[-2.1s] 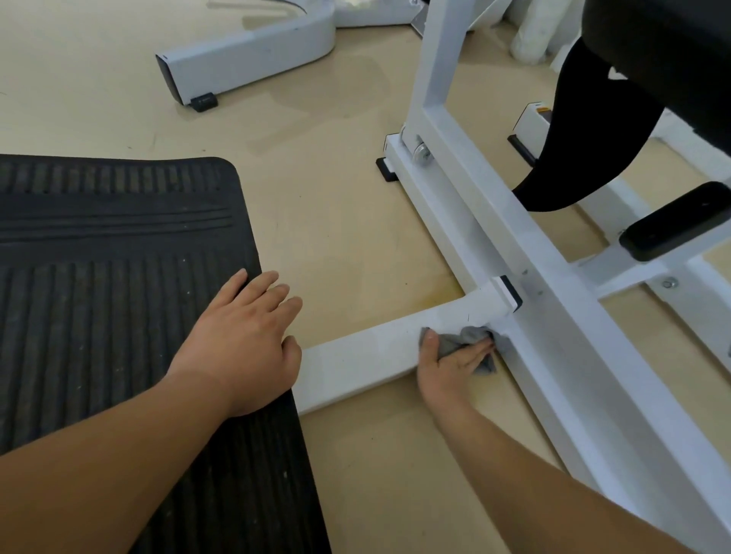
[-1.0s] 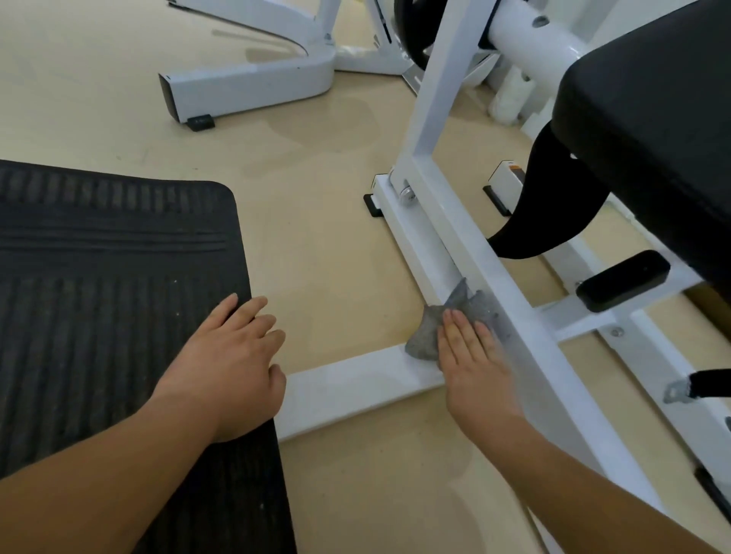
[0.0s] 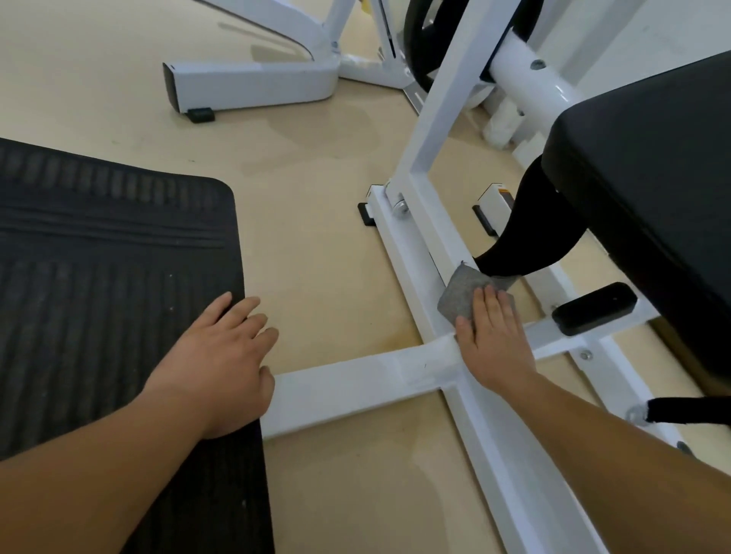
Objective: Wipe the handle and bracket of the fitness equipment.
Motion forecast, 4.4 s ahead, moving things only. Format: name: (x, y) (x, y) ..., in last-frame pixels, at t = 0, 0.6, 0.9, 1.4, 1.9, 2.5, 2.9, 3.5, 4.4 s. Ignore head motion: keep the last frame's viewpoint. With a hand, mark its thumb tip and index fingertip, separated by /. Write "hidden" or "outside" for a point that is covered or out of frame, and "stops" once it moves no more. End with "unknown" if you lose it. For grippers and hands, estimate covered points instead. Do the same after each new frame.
gray cleaning cloth: (472, 294) (480, 306) (470, 292) (460, 286) (431, 228) (424, 208) (424, 206) (451, 252) (415, 212)
left hand: (275, 357)/(281, 315) (303, 359)/(284, 310) (320, 355)/(304, 319) (369, 368)/(349, 353) (364, 345)/(332, 317) stops
right hand: (465, 317)/(483, 290) (468, 334)/(486, 303) (461, 320)/(473, 289) (451, 311)/(457, 278) (421, 252)/(435, 218) (413, 234)/(428, 200) (419, 235)/(430, 200) (444, 274)/(461, 245) (408, 236)/(411, 209)

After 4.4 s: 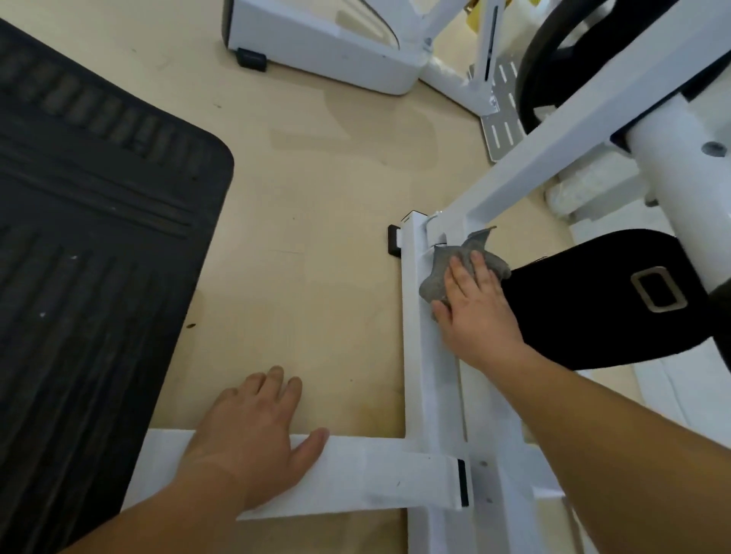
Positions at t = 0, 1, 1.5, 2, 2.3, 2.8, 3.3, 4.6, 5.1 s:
gray cleaning cloth: (459, 270) (460, 267) (482, 382) (487, 421) (461, 332) (410, 298) (392, 267) (404, 269) (406, 249)
left hand: (327, 423)/(299, 367) (326, 424)/(299, 368) (323, 429)/(296, 371) (324, 448)/(330, 367) (322, 379)/(311, 316) (290, 373)/(273, 281) stops
right hand: (439, 297)/(454, 263) (446, 303)/(460, 260) (471, 427)/(481, 378) (511, 438)/(494, 443) (484, 347)/(467, 358) (421, 310)/(430, 289) (409, 282)/(423, 250) (385, 283)/(401, 258) (378, 263)/(398, 254)

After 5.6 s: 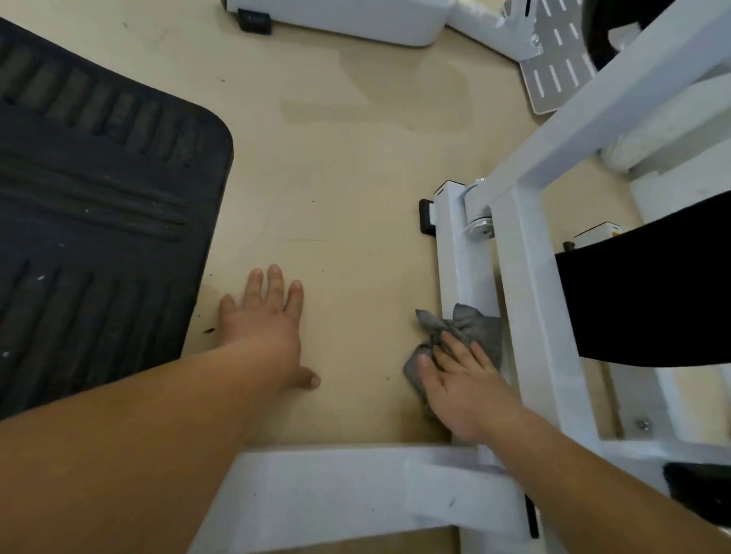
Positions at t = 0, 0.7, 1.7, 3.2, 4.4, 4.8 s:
gray cleaning cloth: (455, 345) (450, 274) (447, 262) (423, 247) (305, 433) (366, 438)
left hand: (319, 377)/(295, 275) (315, 375)/(293, 276) (318, 374)/(294, 275) (316, 373)/(295, 275) (279, 427)/(271, 393) (238, 433)/(246, 355)
right hand: (417, 354)/(425, 341) (433, 309)/(450, 266) (436, 286)/(443, 247) (417, 272)/(424, 244) (301, 448)/(310, 473) (359, 436)/(359, 444)

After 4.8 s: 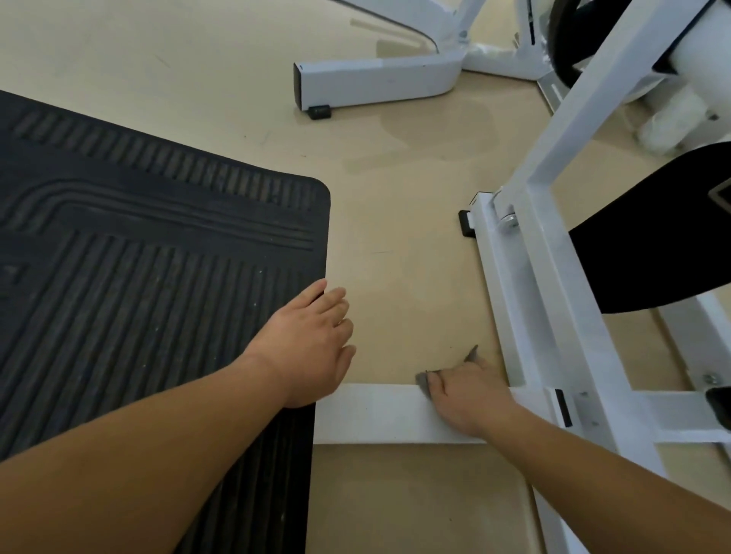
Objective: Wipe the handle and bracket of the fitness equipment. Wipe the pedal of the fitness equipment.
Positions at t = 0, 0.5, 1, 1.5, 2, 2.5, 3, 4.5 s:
gray cleaning cloth: (436, 378) (428, 382) (467, 408) (369, 506) hidden hidden outside outside
left hand: (359, 343)/(353, 311) (349, 343)/(350, 316) (466, 372)/(451, 363) (397, 463)/(397, 465) unknown
right hand: (430, 372)/(433, 387) (431, 383)/(435, 394) (494, 353)/(463, 373) (457, 469)/(429, 499) unknown

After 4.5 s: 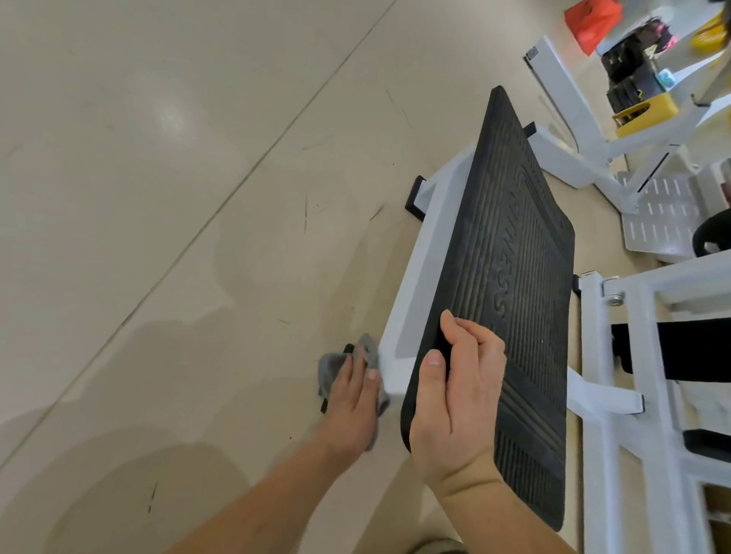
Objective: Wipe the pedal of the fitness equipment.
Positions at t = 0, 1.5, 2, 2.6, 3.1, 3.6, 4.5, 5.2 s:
gray cleaning cloth: (348, 372) (342, 365) (318, 378) (315, 405) (339, 427) (341, 348) (342, 355) (350, 480)
left hand: (378, 365)/(366, 338) (344, 369)/(357, 383) (346, 396)/(347, 362) (327, 453)/(343, 434) (347, 422)/(348, 427) (360, 355)/(376, 353) (346, 370)/(357, 347) (354, 423)/(357, 434)

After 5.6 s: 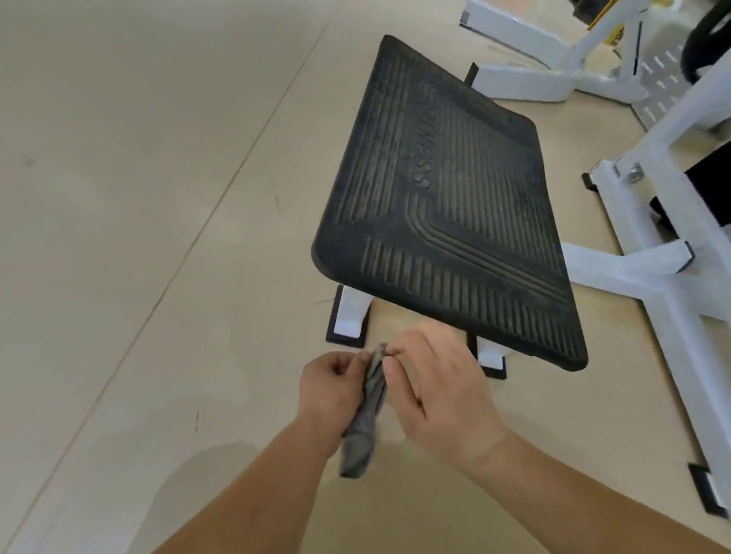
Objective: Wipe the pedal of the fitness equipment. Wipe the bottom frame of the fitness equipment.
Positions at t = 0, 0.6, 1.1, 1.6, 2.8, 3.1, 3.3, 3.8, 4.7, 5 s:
gray cleaning cloth: (365, 411) (531, 403) (512, 375) (483, 374) (465, 426) (545, 466) (706, 464) hidden hidden hidden
left hand: (365, 353)/(371, 373) (548, 317)/(553, 309) (493, 304)/(476, 262) (488, 303)/(475, 260) (491, 302)/(477, 260) (522, 315)/(526, 290) (641, 426)/(639, 369) unknown
right hand: (393, 355)/(394, 358) (542, 387)/(533, 389) (492, 386)/(509, 366) (465, 385)/(479, 361) (497, 401)/(487, 400) (554, 403)/(541, 424) (670, 369)/(684, 413) unknown

